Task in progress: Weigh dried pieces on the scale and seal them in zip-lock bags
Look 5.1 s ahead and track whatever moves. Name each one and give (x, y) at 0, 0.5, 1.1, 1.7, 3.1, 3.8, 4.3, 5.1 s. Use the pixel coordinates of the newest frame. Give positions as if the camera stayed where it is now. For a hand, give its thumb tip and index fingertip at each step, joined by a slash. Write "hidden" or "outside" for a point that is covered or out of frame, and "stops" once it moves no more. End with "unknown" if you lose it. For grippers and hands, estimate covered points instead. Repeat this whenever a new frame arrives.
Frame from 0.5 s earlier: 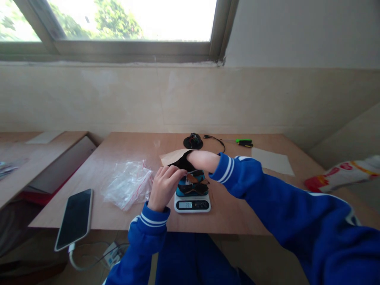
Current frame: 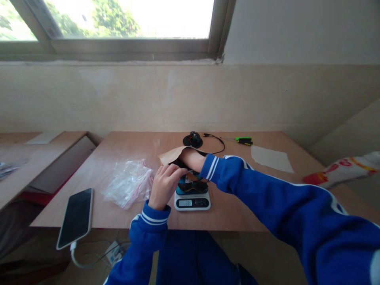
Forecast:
brown paper pouch with red label: (174, 158) (174, 158) (173, 158) (173, 151) (162, 146) stops
thin dried peel piece: hidden hidden (180, 163) (198, 149) (199, 169) hidden hidden hidden
left hand: (182, 173)/(187, 172) (179, 172)/(182, 171) (175, 175)/(183, 171) (166, 152)/(170, 148) (156, 150)/(153, 141) (146, 186)/(145, 182) (150, 194)/(151, 191) (151, 197)/(154, 194)

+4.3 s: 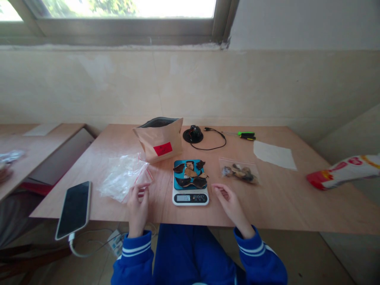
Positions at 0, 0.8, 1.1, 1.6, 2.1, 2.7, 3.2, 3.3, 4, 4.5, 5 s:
small dried peel sliver: hidden hidden (204, 176) (216, 166) (237, 177) (234, 179) (234, 179) (235, 178) hidden hidden hidden
left hand: (147, 188)/(149, 186) (148, 191)/(151, 189) (147, 192)/(150, 190) (144, 195)/(147, 193) (148, 195)/(151, 193) (149, 195)/(152, 193) (143, 194)/(144, 189) (138, 192)/(138, 186) (133, 197)/(134, 192) (133, 185)/(129, 179) (135, 184)/(134, 188)
right hand: (215, 188)/(211, 186) (205, 172)/(205, 169) (205, 172)/(206, 175) (218, 170)/(220, 172) (239, 181)/(240, 182) (237, 182)/(237, 183) (237, 183)/(238, 184) (236, 181)/(237, 181) (173, 116)/(171, 115) (206, 168)/(200, 168) (210, 188)/(204, 188)

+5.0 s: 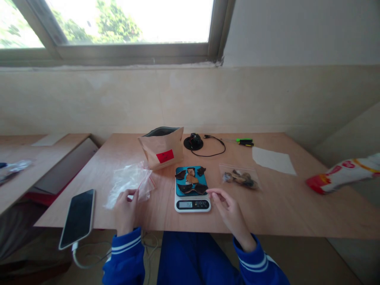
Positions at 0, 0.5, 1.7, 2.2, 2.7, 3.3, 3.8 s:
clear zip-lock bag: (133, 187) (165, 189) (195, 197) (184, 178) (186, 179) (195, 181) (196, 183)
clear zip-lock bag: hidden (153, 224) (173, 218) stops
dark dried peel pieces: (181, 174) (181, 174) hidden hidden hidden (196, 163) (205, 160)
left hand: (139, 191)/(138, 195) (186, 200)/(183, 202) (181, 185)/(180, 177) (157, 168)/(163, 166) (158, 171)/(165, 166) (172, 165)/(177, 162) (172, 165)/(176, 163)
right hand: (212, 193)/(206, 193) (184, 206)/(178, 189) (201, 180)/(193, 182) unknown

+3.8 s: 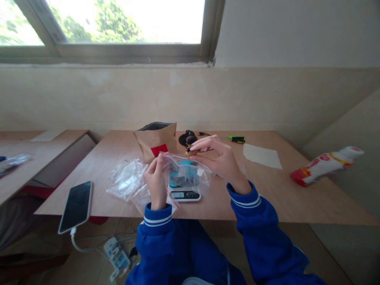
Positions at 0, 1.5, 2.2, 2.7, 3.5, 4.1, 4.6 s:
clear zip-lock bag: (185, 173) (179, 170) (168, 168) (170, 167) (177, 170) (168, 168) (155, 165)
dark dried peel pieces: (193, 151) (180, 170) (172, 168) (175, 169) (177, 172) (170, 168) (159, 168)
brown dried peel pieces: hidden hidden hidden (197, 167) (185, 158) hidden hidden
left hand: (163, 156)/(167, 155) (158, 154)/(162, 157) (139, 156)/(147, 158) (147, 155)/(154, 159) (160, 158)/(167, 158) (141, 158)/(149, 156) (124, 162)/(133, 159)
right hand: (189, 159)/(190, 153) (188, 168)/(189, 165) unknown

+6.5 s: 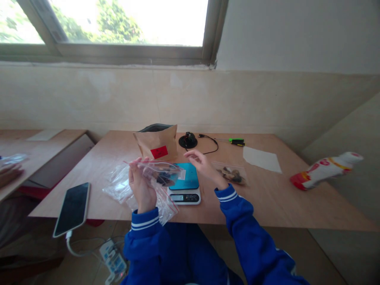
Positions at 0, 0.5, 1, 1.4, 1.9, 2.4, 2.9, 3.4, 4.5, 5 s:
clear zip-lock bag: (163, 174) (157, 173) (173, 176) (176, 176) (179, 173) (188, 172) (188, 176) (194, 180) stops
dark dried peel pieces: (163, 179) (161, 177) (175, 181) hidden hidden hidden hidden hidden hidden hidden
tan dried peel piece: hidden (179, 171) (171, 161) (169, 165) (171, 168) hidden hidden hidden hidden hidden
left hand: (132, 163)/(141, 159) (127, 165)/(137, 161) (148, 162)/(157, 158) (156, 162)/(162, 158) (153, 163)/(158, 155) (165, 164)/(171, 167) (165, 165)/(171, 170) (172, 171)/(174, 174) (172, 171)/(175, 175) (179, 172)/(181, 174)
right hand: (188, 159)/(183, 158) (176, 171)/(176, 170) (176, 163)/(175, 165) (176, 166)/(173, 164) (196, 168)/(193, 165) (215, 159)/(212, 160) (209, 166)/(207, 167) (219, 170)/(215, 170) (217, 171)/(212, 173) (211, 172)/(207, 176)

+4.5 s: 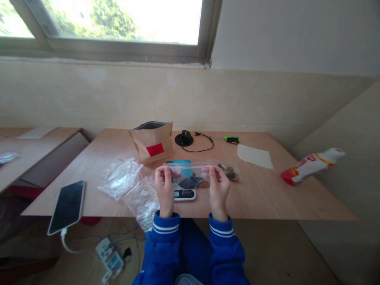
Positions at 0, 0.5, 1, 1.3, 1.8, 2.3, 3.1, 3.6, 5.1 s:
clear zip-lock bag: (189, 177) (189, 177) (188, 181) (188, 182) (187, 182) (189, 183) (184, 184) stops
left hand: (167, 167)/(170, 171) (174, 168)/(176, 170) (176, 169)/(177, 174) (175, 169)/(176, 174) (174, 169)/(175, 173) (181, 172)/(181, 173) (177, 171)/(177, 172) (183, 175)/(184, 175) (170, 173)/(175, 180)
right hand: (211, 167)/(207, 168) (205, 168)/(202, 172) (207, 169)/(201, 172) (206, 170)/(202, 172) (200, 171)/(197, 174) (201, 171)/(198, 173) (190, 172)/(189, 173) (189, 174)/(188, 175) (201, 172)/(194, 176)

